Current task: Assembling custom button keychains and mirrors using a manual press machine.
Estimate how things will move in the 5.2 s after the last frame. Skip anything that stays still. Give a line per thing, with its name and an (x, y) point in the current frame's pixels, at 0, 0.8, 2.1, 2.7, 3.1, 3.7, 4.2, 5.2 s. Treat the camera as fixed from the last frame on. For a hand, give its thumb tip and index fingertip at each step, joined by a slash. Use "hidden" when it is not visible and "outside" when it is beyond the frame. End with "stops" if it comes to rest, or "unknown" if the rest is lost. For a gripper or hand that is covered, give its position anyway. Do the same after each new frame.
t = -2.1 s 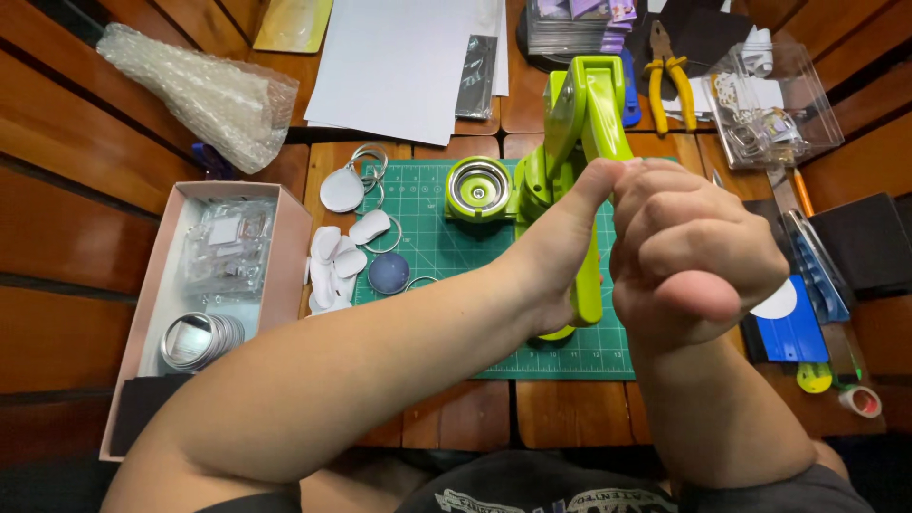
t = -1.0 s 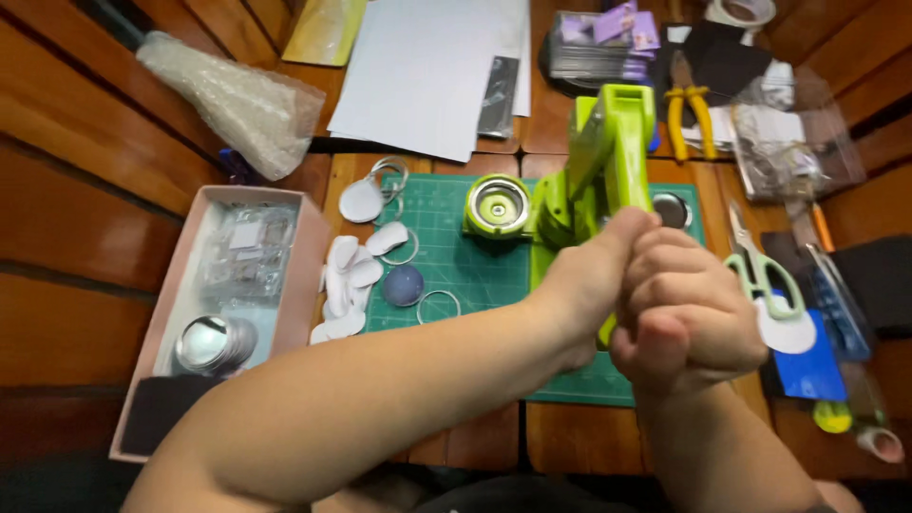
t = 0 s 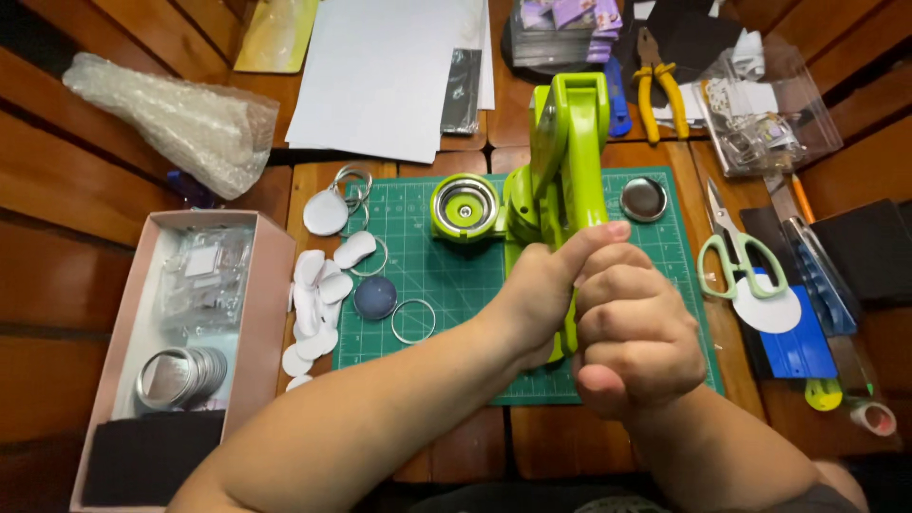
green button press lever: (586, 185) (587, 190) (597, 183) (625, 190) (628, 129) (612, 136) (604, 139) (604, 139)
left hand: (624, 226)/(629, 263) (657, 210)/(635, 266) (625, 201)/(648, 235) (599, 246)/(583, 259) (603, 250)/(584, 260) (528, 269)/(529, 275) (363, 298)/(352, 266) (427, 331)/(418, 334)
right hand: (596, 382)/(602, 366) (584, 384)/(595, 372) (598, 353)/(605, 357) (675, 295)/(637, 316) outside/(761, 74) unknown

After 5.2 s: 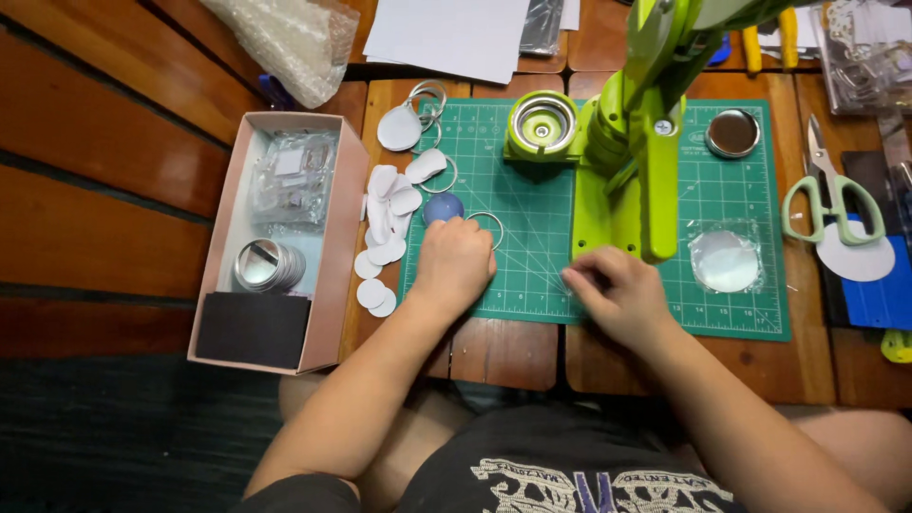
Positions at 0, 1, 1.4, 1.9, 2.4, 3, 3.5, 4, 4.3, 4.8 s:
thin metal ring: (483, 231) (486, 232) (493, 220) (498, 101) (545, 123) (543, 118) (519, 171) (535, 127) (546, 126) (548, 124)
left hand: (489, 252)/(480, 255) (467, 220)/(461, 222) (489, 211)/(492, 191) (495, 118)/(482, 104) (537, 117)/(524, 110) (520, 116)/(510, 114) (497, 171)/(486, 179) (514, 119)/(506, 124) (525, 115)/(521, 115) (558, 143)/(551, 107)
right hand: (565, 270)/(571, 267) (501, 215)/(509, 217) (504, 218)/(507, 214) (532, 230)/(528, 232) (562, 242)/(562, 246) (564, 222)/(559, 225) (540, 178)/(528, 178) (566, 198)/(562, 199) (591, 216)/(591, 220) (588, 225)/(588, 228)

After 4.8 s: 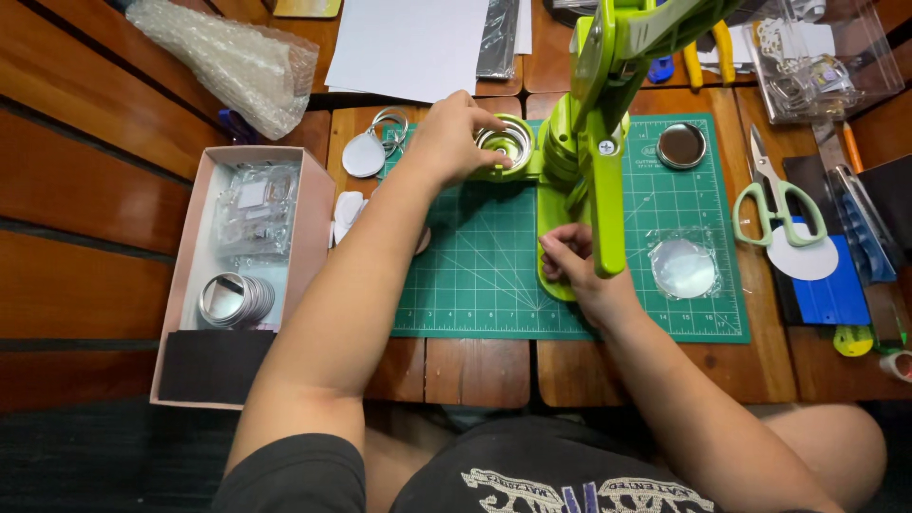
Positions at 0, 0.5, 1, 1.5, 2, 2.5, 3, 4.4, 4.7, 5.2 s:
small white adhesive pad: hidden hidden hidden hidden hidden (416, 248) (495, 228) (503, 224) (520, 215) (543, 216)
left hand: (512, 163)/(503, 129) (508, 162)/(503, 132) (465, 139)/(463, 116) (342, 269)/(347, 271) (358, 289)/(351, 288) (404, 253)/(400, 258) (490, 228)/(488, 224) (490, 223)/(493, 224) (477, 228)/(486, 231) (336, 208)/(341, 213)
right hand: (545, 241)/(547, 243) (542, 247)/(544, 246) (542, 247)/(544, 246) (525, 248)/(529, 244) (527, 254)/(528, 248) (496, 258)/(498, 235) (485, 239)/(490, 208) (511, 239)/(518, 204) (528, 221)/(526, 199) (565, 215)/(540, 197)

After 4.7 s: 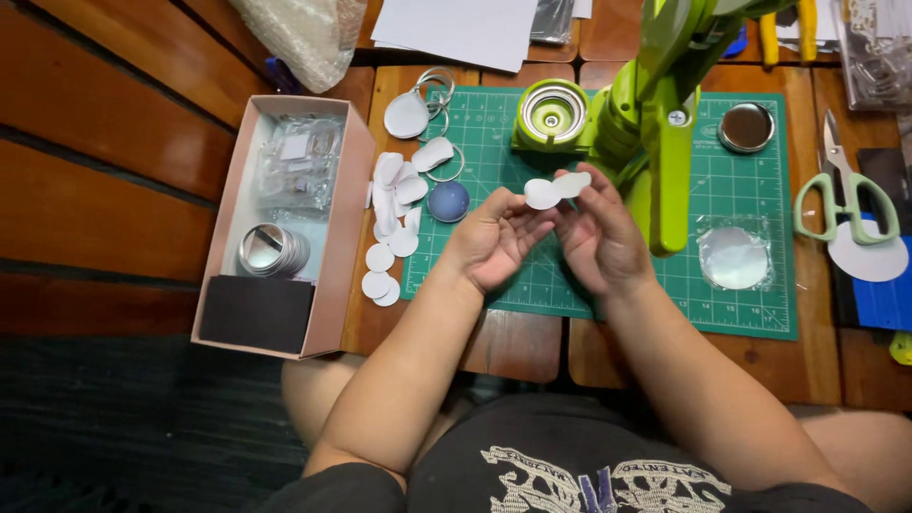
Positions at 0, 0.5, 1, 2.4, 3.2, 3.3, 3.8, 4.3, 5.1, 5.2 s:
round mirror disc, blue face and pale back: (447, 201) (447, 201) (455, 199) (515, 193) (521, 189) (522, 189) (517, 193) (527, 194) (512, 189) (511, 190)
small white adhesive pad: (571, 185) (595, 189) (608, 198) (543, 197) (526, 191) (525, 190) (521, 194) (528, 194) (516, 191) (515, 191)
left hand: (525, 196)/(533, 200) (379, 166)/(384, 172) (458, 225)/(456, 182) (503, 198)/(514, 172) (511, 196)/(525, 170) (511, 196)/(525, 169) (524, 200)/(520, 175) (525, 192)/(526, 171) (501, 187)/(513, 164) (502, 188)/(512, 164)
right hand: (581, 192)/(579, 169) (619, 189)/(594, 169) (625, 204)/(611, 177) (537, 217)/(552, 174) (524, 209)/(528, 182) (524, 209)/(528, 182) (524, 214)/(525, 188) (535, 195)/(546, 169) (530, 179)/(530, 171) (529, 178)/(530, 172)

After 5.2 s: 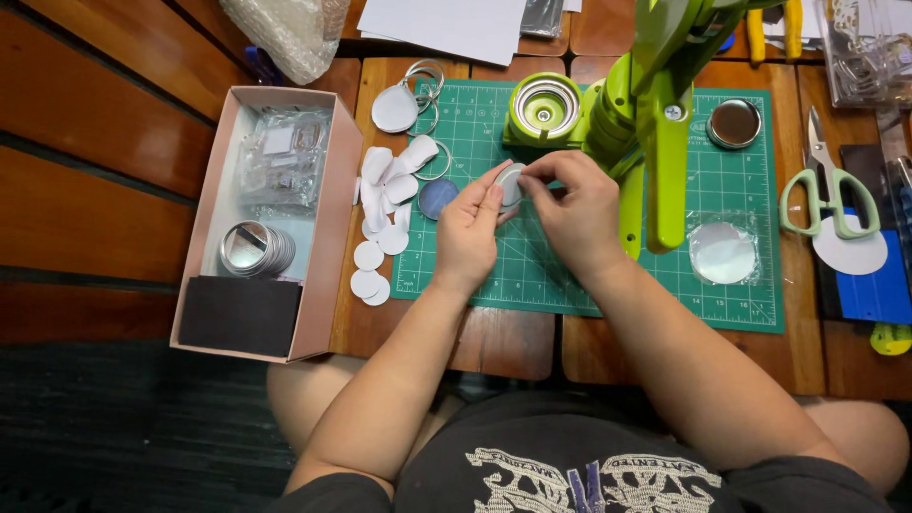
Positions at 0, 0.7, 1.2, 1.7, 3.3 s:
round mirror disc, blue face and pale back: (509, 187) (510, 191) (489, 203) (471, 203) (548, 103)
small white adhesive pad: (510, 188) (511, 191) (489, 200) (471, 201) (547, 98)
white round backing paper: hidden (513, 188) (489, 194) (494, 173) hidden
left hand: (497, 185)/(507, 160) (494, 189)/(503, 164) (468, 195)/(480, 185) (454, 201)/(465, 197) (532, 86)/(530, 81)
right hand: (525, 175)/(526, 168) (524, 180)/(531, 179) (508, 202)/(514, 206) (503, 181)/(507, 180) (606, 295)/(600, 287)

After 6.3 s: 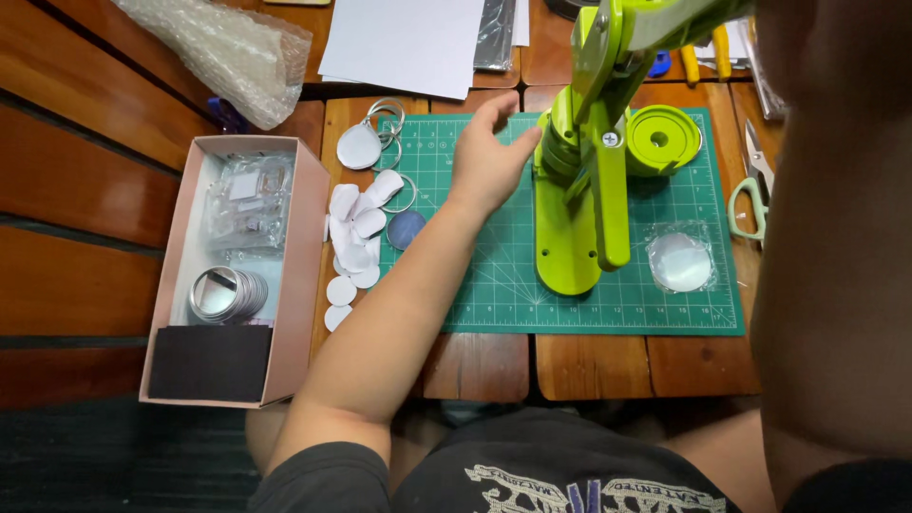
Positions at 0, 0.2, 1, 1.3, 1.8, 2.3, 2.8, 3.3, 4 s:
green button press lever: hidden (667, 48) (644, 80) (640, 92) (637, 99) stops
left hand: (541, 133)/(521, 97) (548, 154)/(548, 147) (671, 93)/(698, 134) (679, 124)/(705, 164) (677, 142)/(652, 184) (667, 160)/(630, 192) (673, 163)/(635, 202) (681, 157)/(637, 210) (695, 142)/(652, 201)

